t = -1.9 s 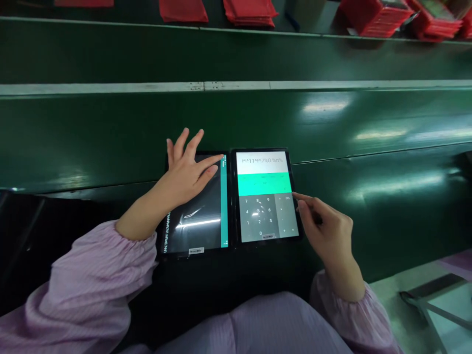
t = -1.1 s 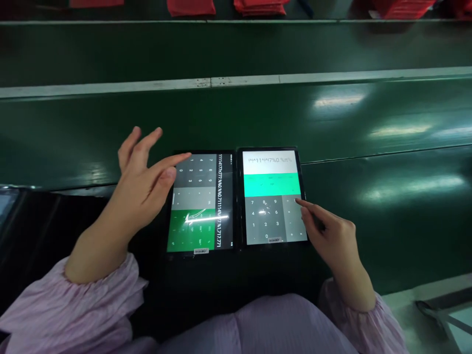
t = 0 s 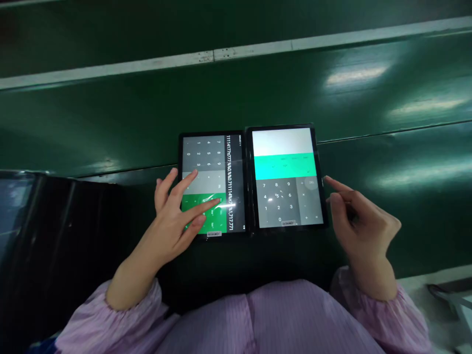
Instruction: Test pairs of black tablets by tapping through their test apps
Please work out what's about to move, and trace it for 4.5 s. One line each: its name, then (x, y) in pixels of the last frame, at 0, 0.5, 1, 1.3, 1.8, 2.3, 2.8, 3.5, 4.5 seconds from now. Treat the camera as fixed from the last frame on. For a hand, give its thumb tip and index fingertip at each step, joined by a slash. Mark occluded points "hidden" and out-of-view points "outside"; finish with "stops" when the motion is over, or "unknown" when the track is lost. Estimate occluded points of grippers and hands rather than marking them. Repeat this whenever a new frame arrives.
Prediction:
black tablet with barcode sticker: (212, 184) (212, 184) (212, 184) (212, 186) (190, 202) (185, 212) (188, 212) (190, 212) (197, 210)
left hand: (197, 212)/(219, 205) (204, 200)/(220, 190) (206, 197)/(221, 192) (181, 133)/(197, 132) (130, 132)/(163, 144) (101, 193)/(145, 194) (105, 198)/(144, 199) (158, 215)/(154, 184) (145, 209)/(147, 194)
right hand: (334, 193)/(318, 195) (333, 193)/(321, 205) (335, 195)/(320, 203) (325, 213)/(312, 229) (227, 270)/(223, 242) (257, 236)/(254, 209) (248, 242)/(238, 233) (253, 240)/(240, 234) (248, 236)/(237, 231)

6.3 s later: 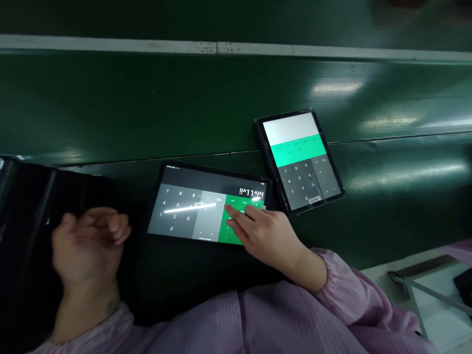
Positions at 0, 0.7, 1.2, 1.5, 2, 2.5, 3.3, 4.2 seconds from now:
right hand: (227, 219)/(225, 205) (212, 207)/(221, 209) (270, 223)/(262, 234) (264, 227)/(258, 240) (262, 225)/(253, 231) (260, 227)/(255, 238) (263, 233)/(250, 237) (265, 224)/(252, 222)

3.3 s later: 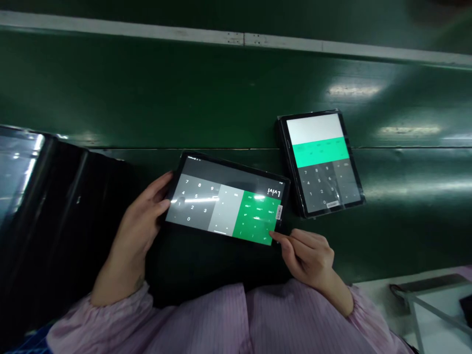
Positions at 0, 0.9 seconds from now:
right hand: (283, 233)/(266, 237) (285, 225)/(268, 221)

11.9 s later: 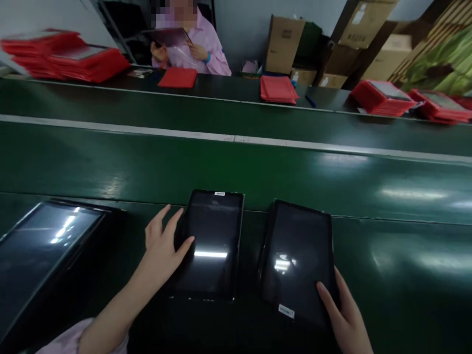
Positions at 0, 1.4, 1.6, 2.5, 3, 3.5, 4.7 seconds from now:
black tablet with barcode sticker: (209, 244) (184, 229) (198, 256) (206, 260) (202, 263) (203, 250) (206, 241)
black tablet with barcode sticker: hidden (293, 257) (293, 259) (292, 258) (290, 261) (273, 245) (273, 232)
left hand: (196, 228)/(190, 213) (146, 219)/(147, 226) (159, 272)/(148, 273) (245, 221)/(240, 206) (176, 227)/(174, 214) (160, 256)/(164, 236) (196, 215)/(186, 195)

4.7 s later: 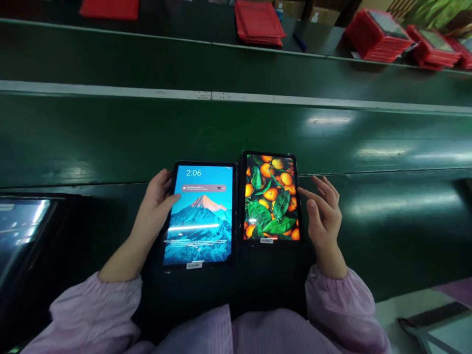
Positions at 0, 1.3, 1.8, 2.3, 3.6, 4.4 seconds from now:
left hand: (182, 189)/(165, 169) (174, 246)/(157, 208) (175, 245)/(155, 208) (176, 245)/(157, 208) (172, 242)/(156, 208) (182, 223)/(159, 199)
right hand: (307, 197)/(292, 189) (285, 228)/(273, 223) (283, 239)/(270, 241) (279, 236)/(268, 235) (283, 216)/(273, 212) (286, 216)/(278, 209)

